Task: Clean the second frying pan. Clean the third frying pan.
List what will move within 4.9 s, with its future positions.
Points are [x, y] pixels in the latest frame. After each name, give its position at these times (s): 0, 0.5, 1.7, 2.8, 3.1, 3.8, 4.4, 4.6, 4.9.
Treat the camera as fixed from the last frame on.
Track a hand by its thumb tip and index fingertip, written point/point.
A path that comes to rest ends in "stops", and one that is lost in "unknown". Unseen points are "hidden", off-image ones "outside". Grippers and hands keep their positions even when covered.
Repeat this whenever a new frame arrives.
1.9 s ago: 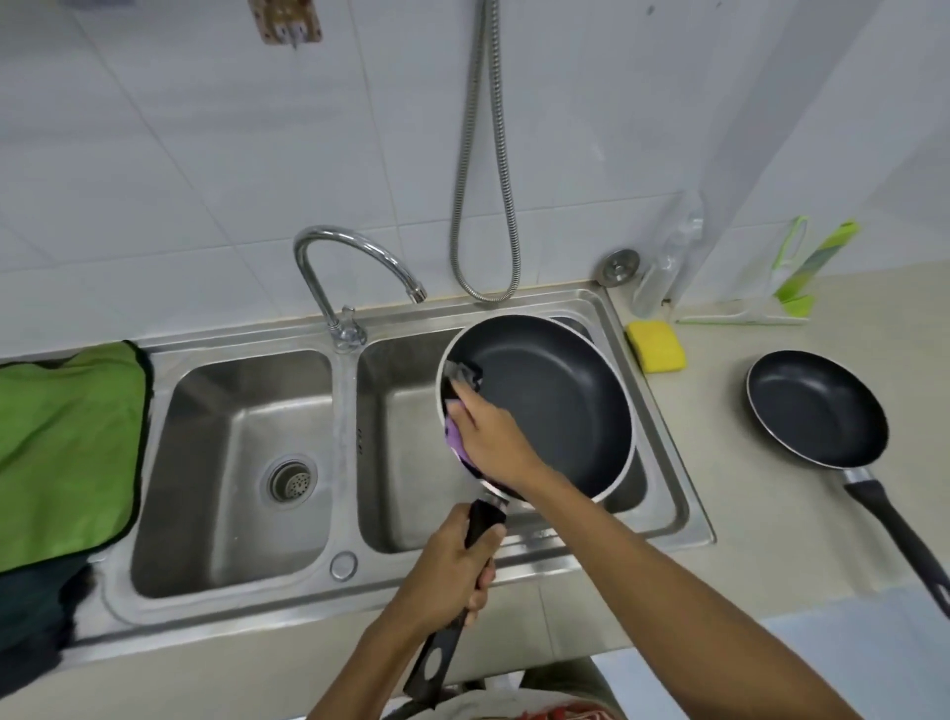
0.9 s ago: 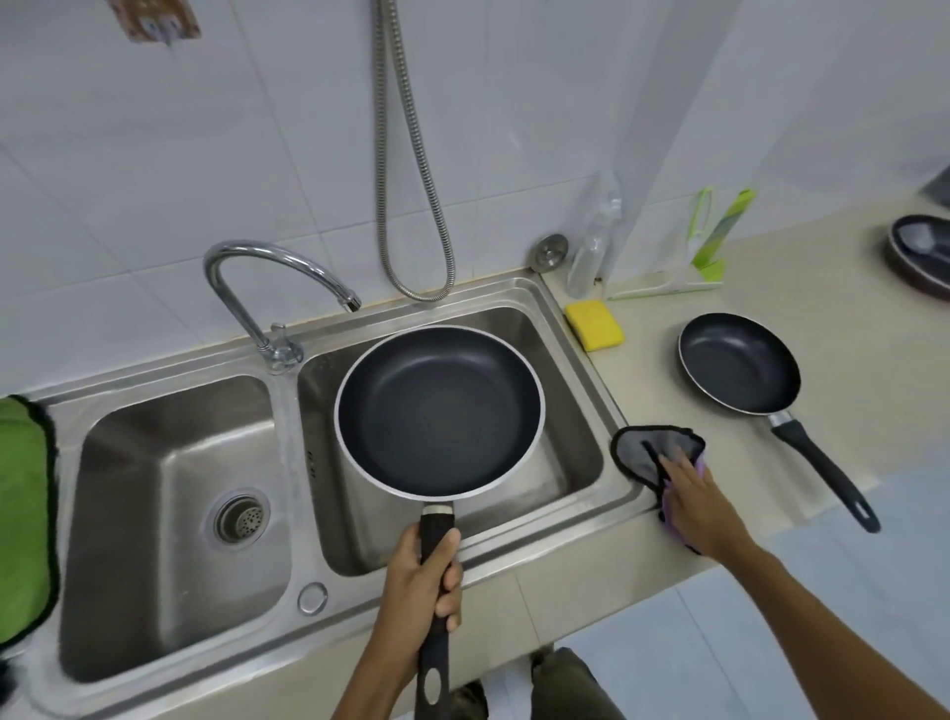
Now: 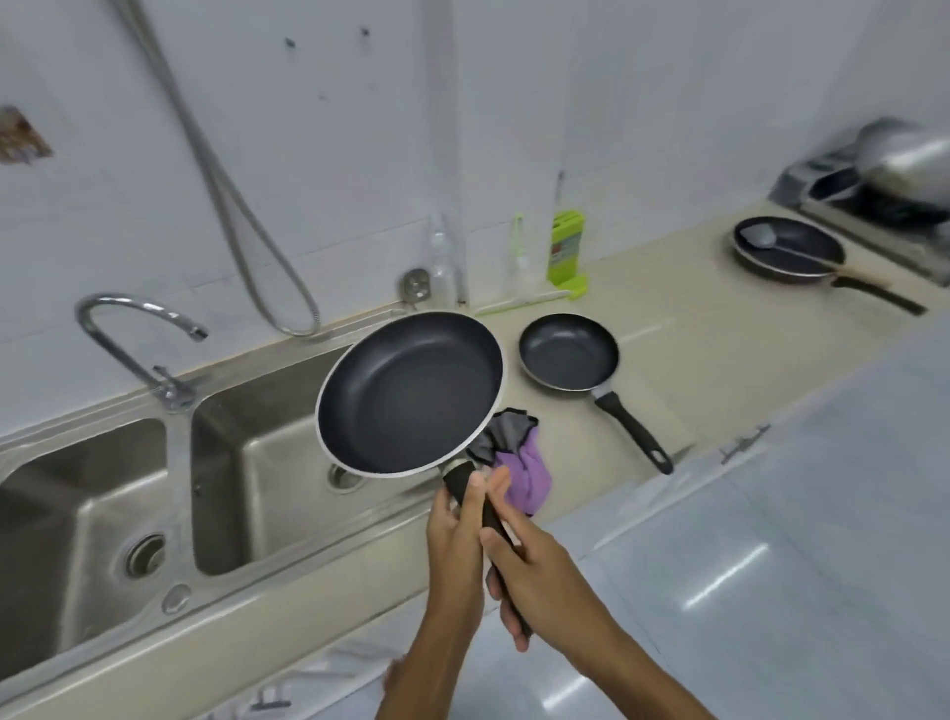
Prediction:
clean black frying pan with silver rim: [411, 395] [652, 306] [722, 293] [698, 315] stops
left hand: [497, 472]/[498, 473] [731, 444]/[717, 405] [808, 339]/[789, 324] [788, 378]/[760, 363] [784, 383]/[755, 368] [852, 306]/[794, 315] [875, 273]/[869, 287] [871, 268]/[885, 280] [866, 272]/[865, 275]
right hand: [493, 528]/[487, 477] [734, 463]/[737, 414] [824, 341]/[808, 325] [796, 379]/[778, 367] [794, 383]/[777, 368] [873, 317]/[868, 318] [915, 272]/[896, 293] [900, 270]/[886, 291] [898, 270]/[902, 285]

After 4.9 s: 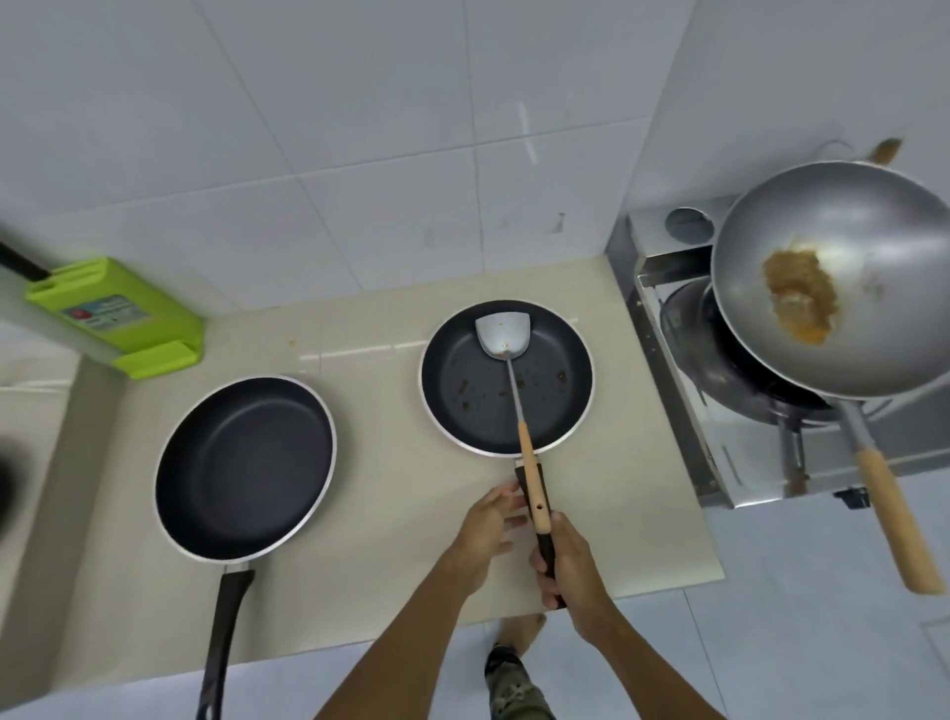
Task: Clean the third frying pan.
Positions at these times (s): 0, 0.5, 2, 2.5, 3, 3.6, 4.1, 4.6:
stained black frying pan with silver rim: [506, 377] [417, 350] outside outside outside outside outside outside
metal spatula with wooden handle: [520, 416] [439, 397] outside outside outside outside outside outside
left hand: [509, 493]/[526, 490] [421, 496]/[464, 498] outside outside outside outside outside outside
right hand: [555, 514]/[536, 546] [469, 532]/[444, 555] outside outside outside outside outside outside

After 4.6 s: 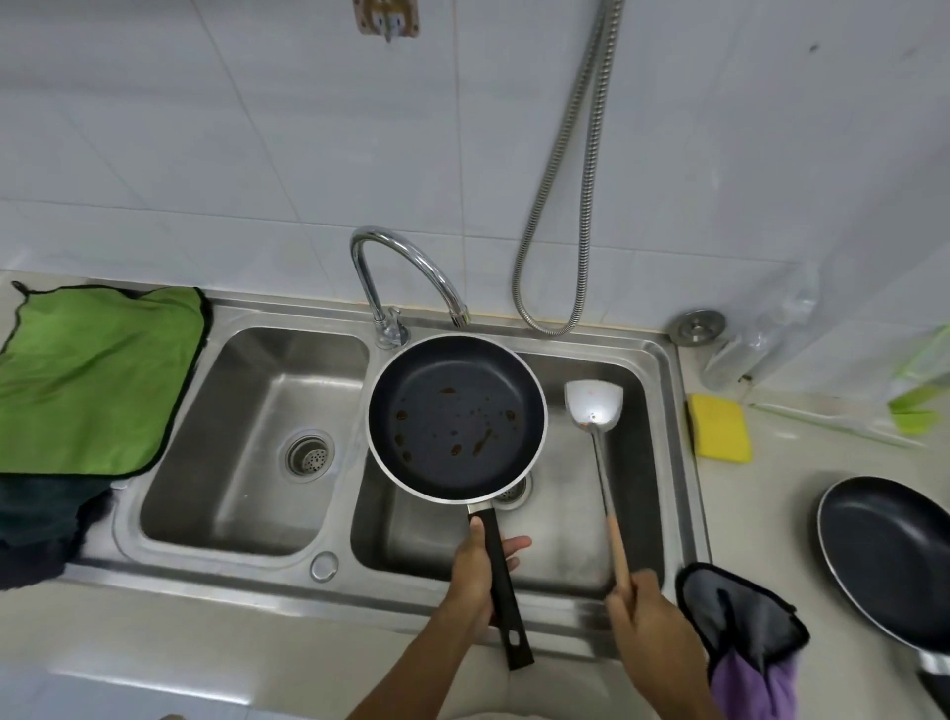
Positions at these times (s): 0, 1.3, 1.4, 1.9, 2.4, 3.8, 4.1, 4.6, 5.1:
metal spatula with wooden handle: [609, 497] [589, 502] stops
left hand: [476, 522]/[503, 537] [483, 523]/[516, 543] [483, 523]/[513, 544] [465, 453]/[455, 477] [413, 343]/[405, 307] [386, 315]/[392, 309] [406, 319]/[405, 312] [505, 526]/[505, 549] [496, 523]/[513, 541]
right hand: [615, 590]/[630, 600] [508, 542]/[502, 546] [506, 540]/[500, 544] [492, 541]/[499, 549] [490, 549]/[502, 539] [487, 551]/[501, 537] [488, 552]/[500, 539] [493, 561]/[504, 551] [618, 476]/[633, 460]

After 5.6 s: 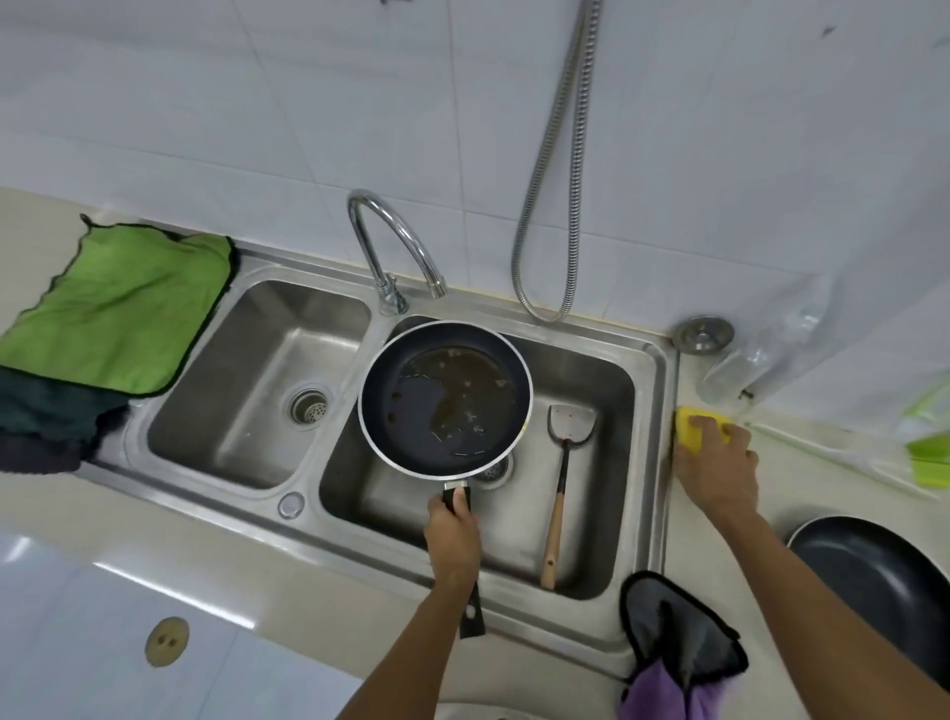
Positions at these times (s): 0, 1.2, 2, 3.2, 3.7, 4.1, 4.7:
stained black frying pan with silver rim: [445, 399] [482, 394] [485, 387] [473, 384] [464, 382] [483, 384] [463, 392]
yellow sponge with green scouring side: [699, 429] [481, 422] [505, 349] [513, 378] [487, 349] [432, 362] [414, 372]
left hand: [455, 494]/[460, 509] [444, 506]/[445, 487] [441, 499]/[445, 489] [436, 495]/[439, 475] [415, 491]/[415, 463] [424, 492]/[423, 464] [406, 502]/[404, 476]
right hand: [681, 458]/[699, 430] [494, 445]/[475, 419] [515, 369]/[501, 348] [528, 397]/[519, 380] [502, 383]/[498, 360] [452, 382]/[443, 362] [431, 391]/[425, 369]

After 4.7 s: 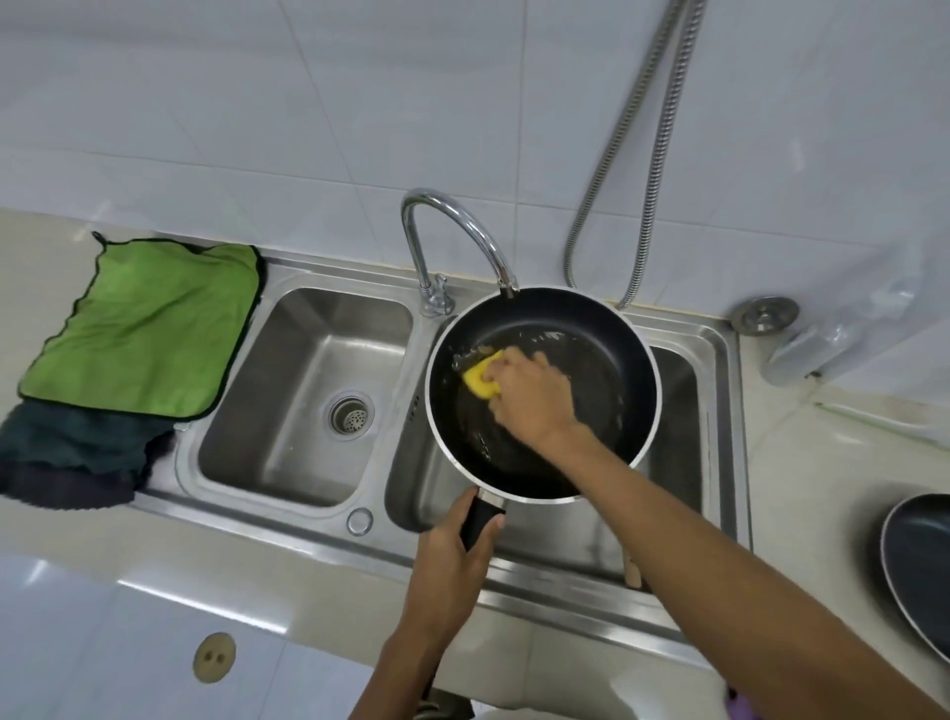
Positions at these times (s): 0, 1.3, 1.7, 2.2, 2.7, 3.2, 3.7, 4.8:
stained black frying pan with silver rim: [543, 395] [543, 392] [523, 390] [453, 385] [428, 397] [451, 403] [504, 418] [558, 415]
yellow sponge with green scouring side: [485, 377] [512, 351] [486, 429] [581, 350] [560, 418] [569, 423] [760, 396] [771, 436]
left hand: [500, 514]/[488, 487] [508, 511]/[494, 483] [500, 510]/[491, 483] [450, 506]/[436, 486] [430, 523]/[419, 506] [451, 531]/[431, 510] [499, 542]/[483, 523] [577, 523]/[575, 512]
right hand: [504, 395]/[494, 373] [524, 373]/[524, 345] [492, 459]/[491, 425] [598, 303]/[569, 317] [566, 390]/[553, 408] [574, 396]/[561, 412] [746, 402]/[776, 381] [598, 551]/[573, 559]

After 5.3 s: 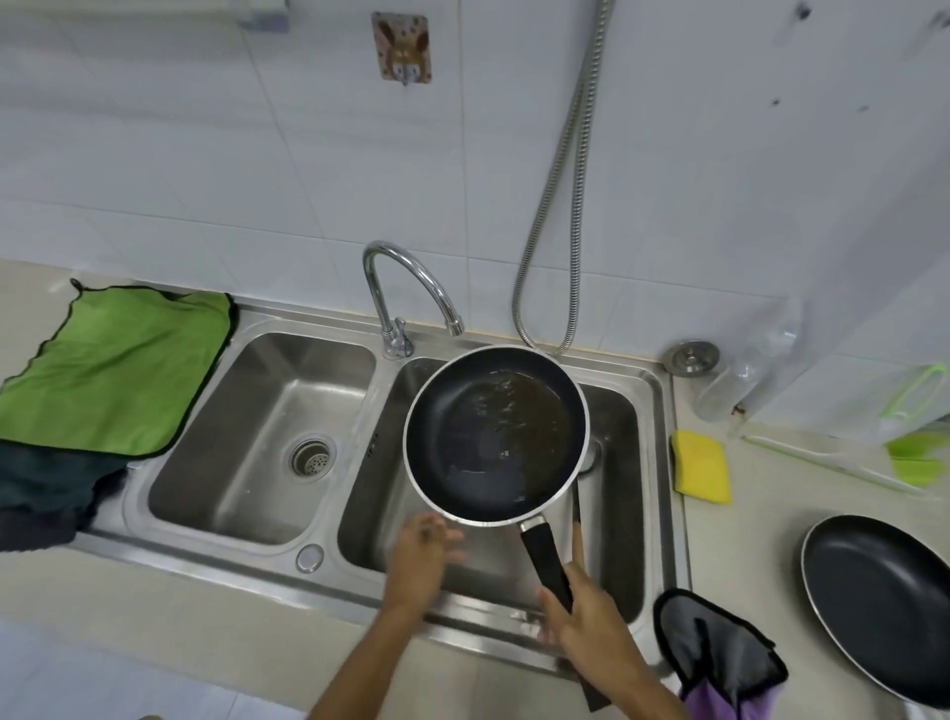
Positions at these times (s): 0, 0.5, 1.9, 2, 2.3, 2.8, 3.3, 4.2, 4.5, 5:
stained black frying pan with silver rim: [496, 435] [507, 407] [503, 425] [505, 413] [499, 404] [528, 406] [505, 387] [465, 393] [487, 419] [521, 424]
chrome faucet lever: [398, 333] [406, 318] [399, 360] stops
left hand: [437, 522]/[449, 527] [404, 346]/[409, 318] [401, 408]/[399, 382] [394, 407]/[396, 398] [505, 508]/[516, 512] [567, 523]/[577, 523] [560, 508]/[571, 506] [514, 505]/[523, 511] [540, 532]/[544, 539] [411, 481]/[413, 491]
right hand: [539, 590]/[547, 594] [546, 569]/[557, 569] [550, 572]/[561, 574] [548, 564]/[558, 565] [538, 555]/[544, 556] [561, 570]/[564, 512] [557, 556]/[554, 502] [519, 545]/[509, 516] [543, 569]/[534, 529] [575, 589]/[580, 523]

